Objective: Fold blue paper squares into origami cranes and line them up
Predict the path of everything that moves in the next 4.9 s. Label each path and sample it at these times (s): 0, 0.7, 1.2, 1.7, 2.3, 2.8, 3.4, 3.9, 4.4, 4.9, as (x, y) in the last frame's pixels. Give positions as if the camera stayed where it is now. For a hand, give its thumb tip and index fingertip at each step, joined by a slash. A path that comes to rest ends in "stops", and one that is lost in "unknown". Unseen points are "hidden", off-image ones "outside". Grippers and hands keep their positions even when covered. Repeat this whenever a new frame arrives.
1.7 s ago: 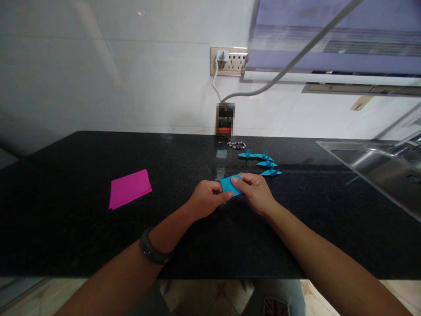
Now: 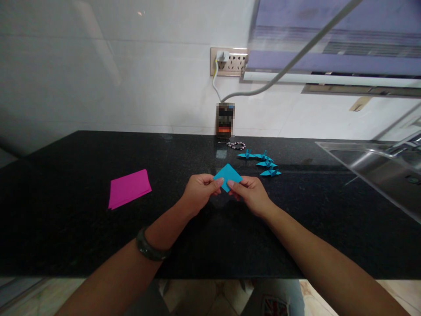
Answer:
folded blue paper square: (228, 176) (231, 188) (227, 186) (221, 183) (223, 181) (223, 181) (224, 185) stops
left hand: (225, 180)/(221, 190) (228, 190)/(222, 197) (227, 184)/(226, 189) (220, 176)/(221, 178) (220, 175)/(222, 178) (221, 176)/(222, 177) (221, 178)/(225, 175) (222, 177)/(226, 177) stops
right hand: (229, 183)/(230, 193) (230, 182)/(231, 188) (230, 182)/(224, 179) (229, 183)/(230, 183) (230, 183)/(235, 178) (230, 182)/(234, 179) (234, 181)/(233, 183) (233, 182)/(231, 181) (231, 189)/(224, 183) (232, 187)/(225, 180)

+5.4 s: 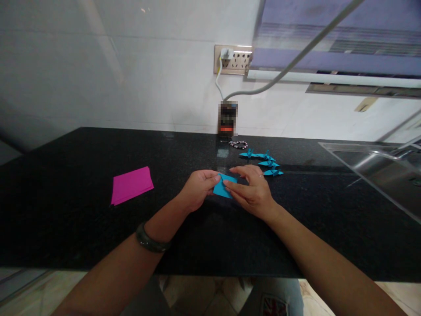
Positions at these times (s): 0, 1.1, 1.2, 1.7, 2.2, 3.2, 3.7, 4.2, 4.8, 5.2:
left hand: (223, 177)/(226, 177) (226, 179)/(226, 181) (225, 179)/(225, 180) (225, 179)/(224, 180) (226, 179)/(224, 181) (228, 180)/(223, 184) (222, 175)/(219, 179) (228, 184)/(226, 190) (219, 174)/(220, 180) (223, 176)/(223, 181)
right hand: (232, 190)/(225, 184) (229, 192)/(223, 186) (232, 184)/(227, 181) (225, 189)/(228, 192) (226, 190)/(232, 193) (226, 188)/(231, 195) (230, 182)/(233, 189) (231, 182)/(230, 186) stops

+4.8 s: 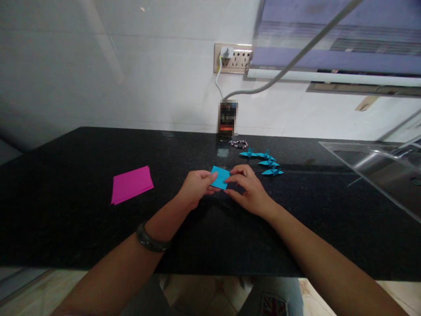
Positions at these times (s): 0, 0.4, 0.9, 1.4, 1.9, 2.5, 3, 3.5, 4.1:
folded blue paper square: (220, 177) (224, 178) (221, 177) (221, 177) (224, 182) (224, 182) (225, 188) stops
left hand: (219, 173)/(220, 180) (223, 175)/(223, 181) (220, 174)/(221, 179) (219, 175)/(220, 180) (226, 178)/(225, 185) (227, 185)/(225, 187) (223, 184)/(225, 175) (226, 184)/(227, 176) (226, 179)/(224, 184)
right hand: (229, 191)/(225, 183) (232, 184)/(228, 183) (229, 194)/(224, 184) (229, 191)/(225, 184) (232, 184)/(230, 184) (231, 184)/(231, 178) (224, 193)/(226, 194) (223, 193)/(222, 197) (223, 194)/(223, 196)

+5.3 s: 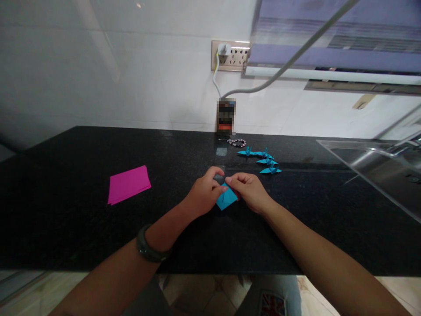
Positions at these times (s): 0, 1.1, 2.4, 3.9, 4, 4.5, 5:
folded blue paper square: (226, 197) (231, 184) (223, 186) stops
left hand: (225, 189)/(224, 179) (229, 190)/(229, 178) (230, 185)/(231, 191) (222, 176)/(225, 176) stops
right hand: (227, 180)/(230, 188) (235, 173)/(236, 178) (231, 182)/(229, 181) (230, 186)/(222, 178) (231, 187)/(221, 180) (231, 190)/(220, 185) (229, 189)/(223, 181)

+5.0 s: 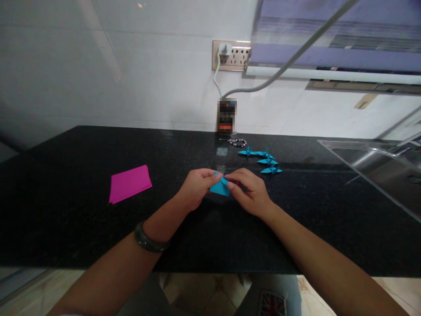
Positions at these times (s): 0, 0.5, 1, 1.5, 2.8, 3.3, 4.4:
folded blue paper square: (220, 186) (221, 184) (220, 184) (220, 184) (222, 185) (226, 182) (224, 175)
left hand: (224, 176)/(224, 178) (224, 175)/(223, 176) (224, 176)/(223, 176) (218, 169)/(222, 175) (223, 173)/(219, 178) stops
right hand: (229, 188)/(224, 180) (227, 185)/(226, 187) (229, 183)/(226, 188) (230, 183)/(226, 188) (232, 182)/(228, 186) (234, 176)/(234, 183) (231, 182)/(228, 181)

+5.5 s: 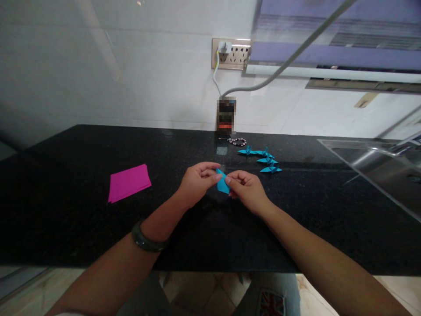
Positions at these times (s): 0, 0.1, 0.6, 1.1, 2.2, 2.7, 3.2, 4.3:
left hand: (224, 178)/(222, 169) (223, 176)/(221, 170) (222, 173)/(224, 174) (222, 174)/(224, 177) (227, 181)/(227, 183) (226, 181)/(227, 183) (222, 170)/(226, 180) (226, 181)/(226, 186)
right hand: (226, 180)/(226, 182) (226, 180)/(226, 182) (225, 182)/(226, 185) (225, 184)/(225, 187) (233, 175)/(231, 177) (229, 177)/(228, 181) (233, 173)/(233, 178) (232, 175)/(232, 185)

